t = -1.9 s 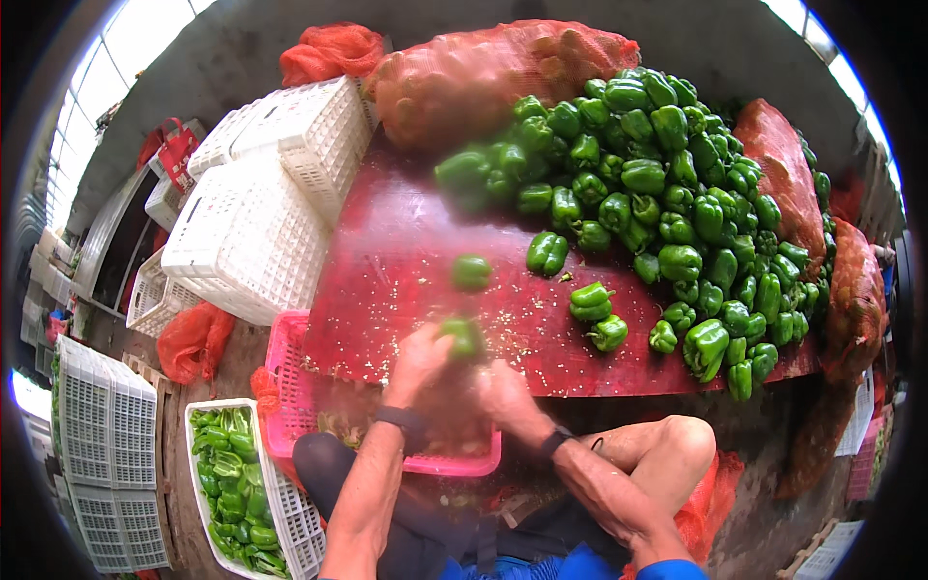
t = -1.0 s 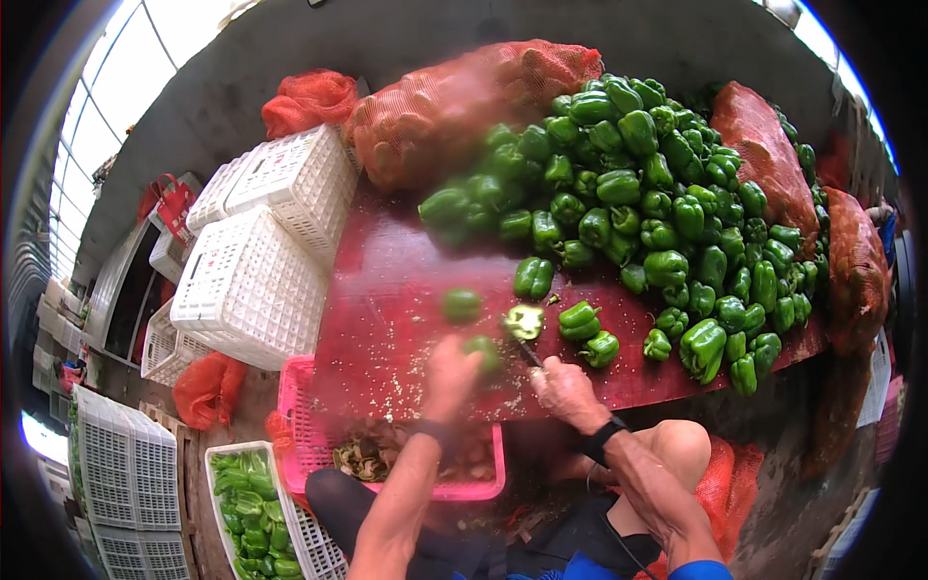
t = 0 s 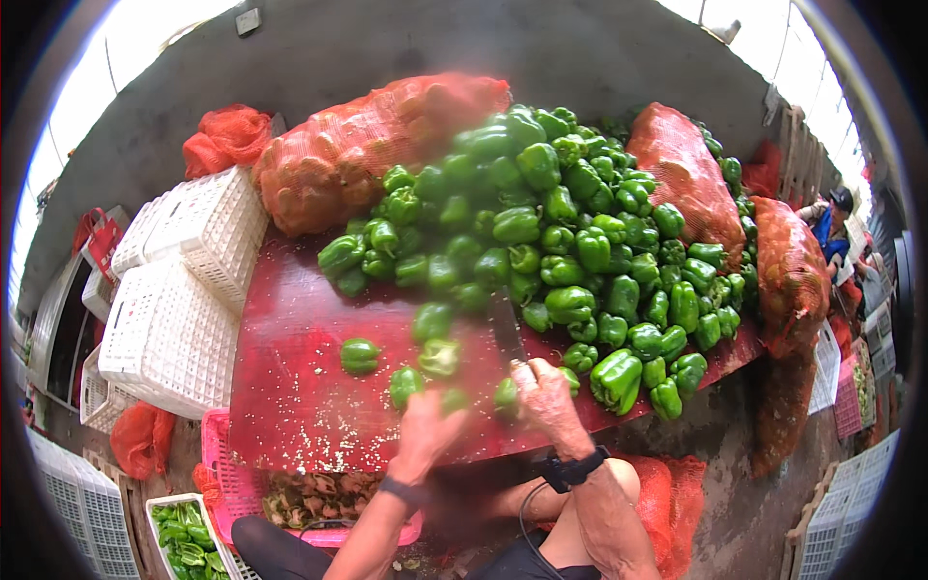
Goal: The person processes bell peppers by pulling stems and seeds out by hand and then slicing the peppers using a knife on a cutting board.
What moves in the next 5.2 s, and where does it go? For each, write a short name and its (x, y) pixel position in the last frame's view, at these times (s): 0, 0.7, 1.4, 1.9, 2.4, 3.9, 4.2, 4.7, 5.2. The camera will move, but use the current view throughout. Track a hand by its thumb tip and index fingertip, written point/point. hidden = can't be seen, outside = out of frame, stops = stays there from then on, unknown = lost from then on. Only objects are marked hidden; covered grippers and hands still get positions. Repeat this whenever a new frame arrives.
kitchen knife: (506, 328) (429, 442) (506, 404) (555, 377) (464, 389) (593, 386) (537, 399) (508, 393) (501, 393)
green bell pepper: (452, 402) (391, 444) (394, 440) (443, 420) (365, 383) stops
green bell pepper: (508, 394) (508, 394) (508, 394) (508, 394) (439, 402) (442, 398) (402, 383) stops
green bell pepper: (566, 381) (566, 381) (566, 381) (566, 381) (566, 381) (566, 381) (520, 376) (482, 386) (480, 386)
left hand: (468, 410)/(449, 392) (393, 443)/(384, 436) (392, 446)/(384, 442) (459, 418)/(436, 385) (447, 411)/(440, 382) (480, 404)/(482, 389) (517, 384)/(517, 362) (482, 396)/(469, 390) (479, 396)/(469, 391)
right hand: (517, 380)/(519, 375) (457, 476)/(461, 473) (417, 460)/(428, 461) (546, 413)/(555, 419) (472, 414)/(476, 418) (575, 426)/(575, 432) (538, 437)/(540, 437) (509, 432)/(514, 429) (514, 431)/(515, 433)

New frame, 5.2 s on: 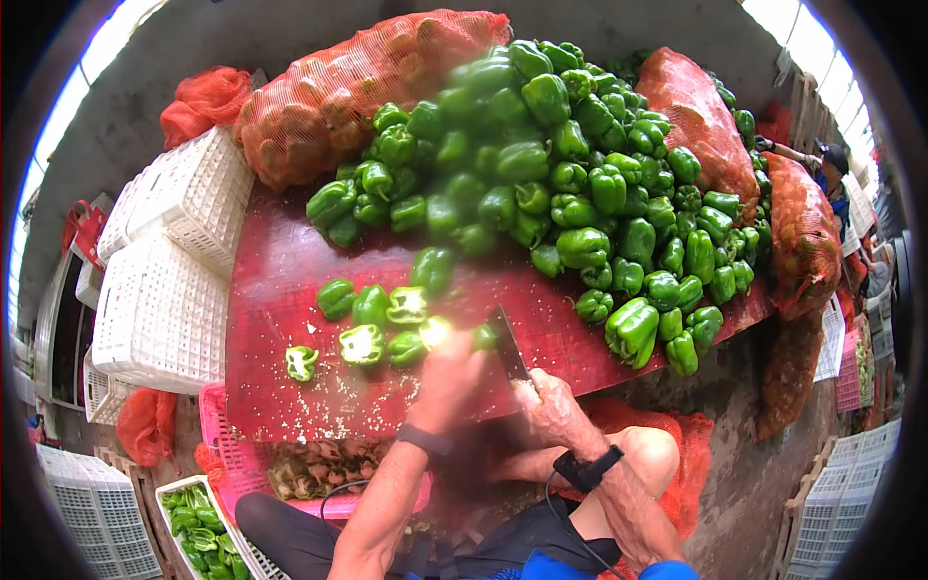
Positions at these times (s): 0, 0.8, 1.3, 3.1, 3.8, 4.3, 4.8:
kitchen knife: (508, 345) (457, 357) (516, 321) (478, 292) (522, 286) (526, 247) (518, 267)
green bell pepper: (484, 338) (418, 333) (416, 319) hidden hidden hidden hidden
green bell pepper: (593, 306) (593, 306) (593, 306) (459, 288) (441, 312) hidden hidden
green bell pepper: (431, 271) (431, 271) (431, 271) (431, 271) (435, 257) (446, 222) (446, 222)
green bell pepper: hidden hidden hidden (476, 239) (476, 239) (485, 240) (488, 275)
left hand: (483, 350)/(472, 344) (403, 333)/(398, 327) (446, 372)/(434, 357) (452, 291)/(451, 283) (427, 264)/(425, 239) (482, 245)/(478, 230) (491, 284)/(477, 267)
right hand: (522, 387)/(524, 389) (471, 383)/(482, 383) (518, 356)/(525, 359) (497, 332)/(495, 327) (536, 324)/(546, 328) (534, 288)/(534, 287) (530, 304)/(534, 309)

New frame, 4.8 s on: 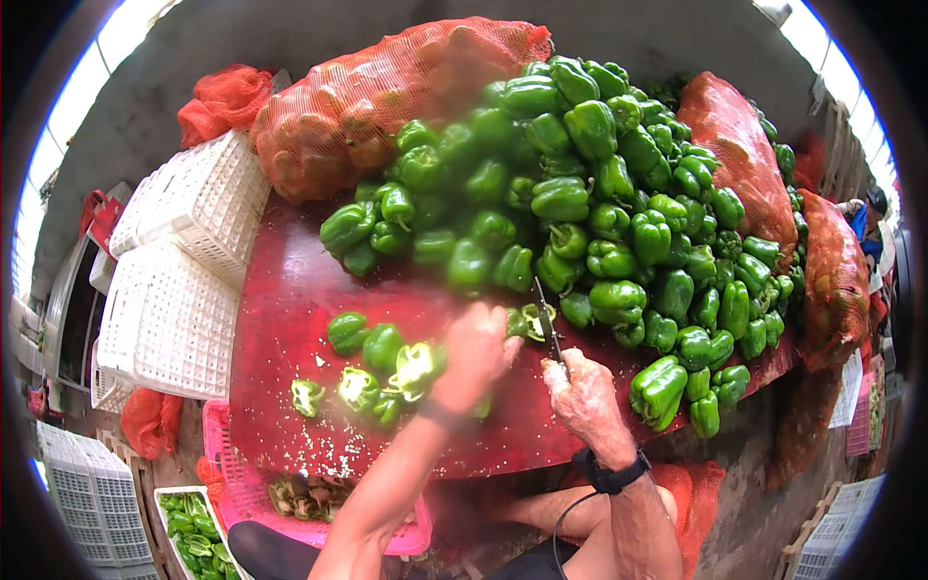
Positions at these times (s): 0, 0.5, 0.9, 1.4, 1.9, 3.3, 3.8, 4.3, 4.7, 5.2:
kitchen knife: (547, 320) (518, 343) (501, 336) (533, 358) (567, 308) (505, 338) (506, 329) (490, 324) (519, 339) (511, 318)
green bell pepper: (513, 323) (492, 320) (497, 323) (509, 322) (510, 325) hidden hidden hidden hidden hidden
green bell pepper: (513, 268) (513, 268) (513, 268) (513, 268) (529, 255) (493, 323) (496, 319) (489, 319) stops
left hand: (515, 331)/(502, 312) (490, 321)/(480, 311) (491, 326)/(479, 319) (476, 309)/(474, 293) (518, 265)/(509, 238) (477, 319)/(474, 304) (478, 327)/(477, 316) (479, 330)/(480, 322) (426, 267)/(422, 248) (420, 259)/(427, 231)
right hand: (555, 363)/(559, 368) (527, 381)/(531, 384) (509, 376)/(511, 378) (538, 395)/(546, 398) (568, 358)/(569, 366) (519, 374)/(519, 368) (527, 372)/(530, 371) (510, 357)/(523, 360) (543, 371)/(557, 375) (537, 370)/(539, 367)

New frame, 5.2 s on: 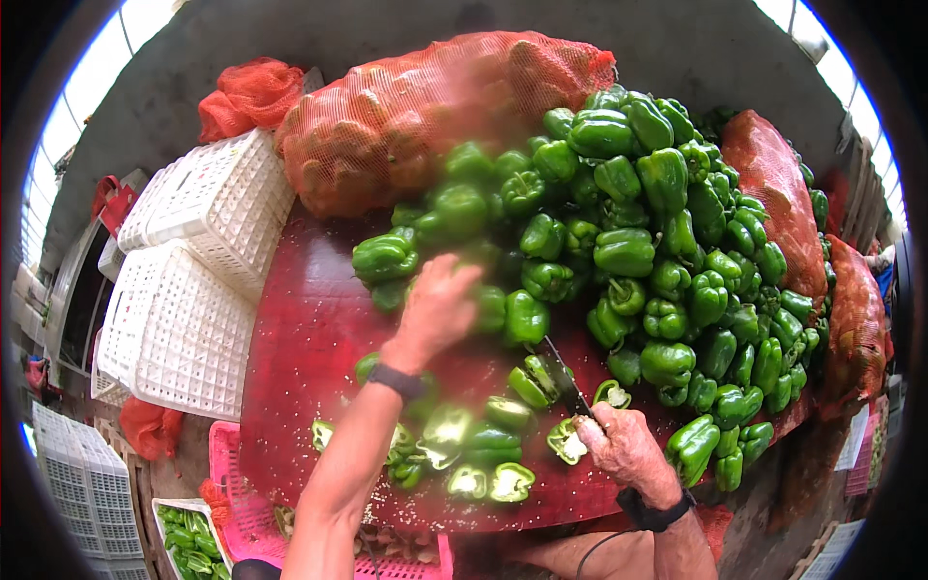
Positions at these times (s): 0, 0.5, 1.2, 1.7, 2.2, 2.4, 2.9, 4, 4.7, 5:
kitchen knife: (560, 374) (514, 398) (462, 383) (495, 409) (529, 367) (534, 366) (540, 348) (380, 531) (382, 504) (388, 477)
green bell pepper: (467, 271) (473, 388) (472, 384) (448, 361) (487, 382) (487, 382) (487, 382) hidden hidden hidden
green bell pepper: hidden (475, 262) (475, 262) (475, 262) (482, 259) (488, 257) (475, 275) (356, 502) (346, 506) (330, 499)
left hand: (463, 300)/(474, 270) (465, 405)/(463, 381) (462, 400)/(456, 391) (422, 361)/(423, 351) (484, 268)/(466, 242) (493, 274)/(470, 245) (488, 292)/(471, 254) (372, 504)/(337, 474) (356, 497)/(336, 482) (333, 497)/(320, 483)
right hand: (583, 430)/(584, 428) (537, 448)/(542, 448) (477, 420)/(488, 427) (517, 444)/(526, 444) (550, 423)/(551, 425) (553, 424)/(554, 421) (552, 405)/(554, 405) (390, 553)/(405, 548) (399, 534)/(412, 529) (403, 514)/(424, 512)

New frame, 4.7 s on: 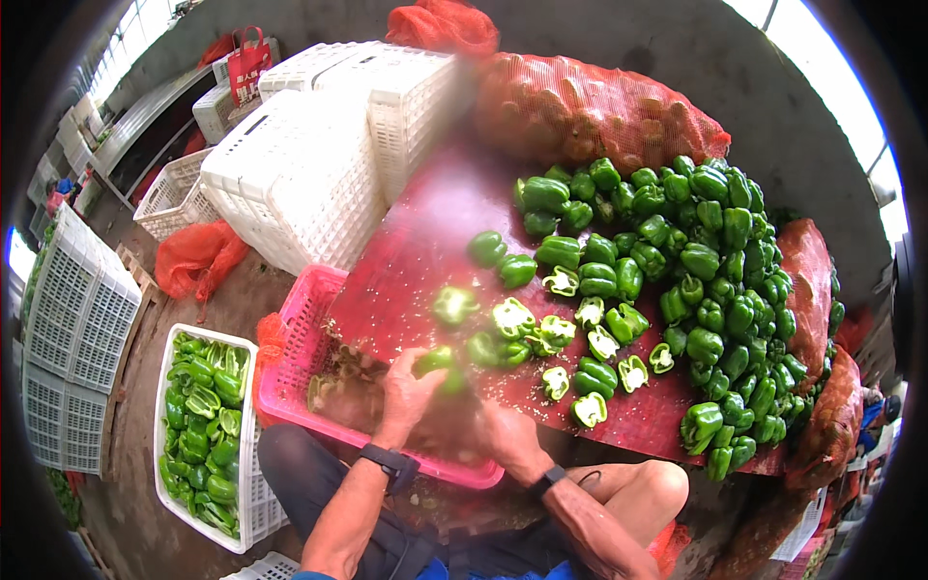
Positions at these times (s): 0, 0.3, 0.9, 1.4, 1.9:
kitchen knife: (470, 380) (493, 353) (448, 360) (443, 361) (438, 363)
green bell pepper: (439, 370) (425, 360) (422, 358) (419, 351) (417, 351)
left hand: (444, 369)/(430, 350) (420, 363)/(409, 348) (404, 363)/(401, 343) (399, 359)/(400, 340) (421, 359)/(403, 330)
right hand: (474, 412)/(485, 412) (493, 390)/(507, 396) (463, 409)/(462, 398) (438, 401)/(443, 392) (454, 386)/(465, 389)

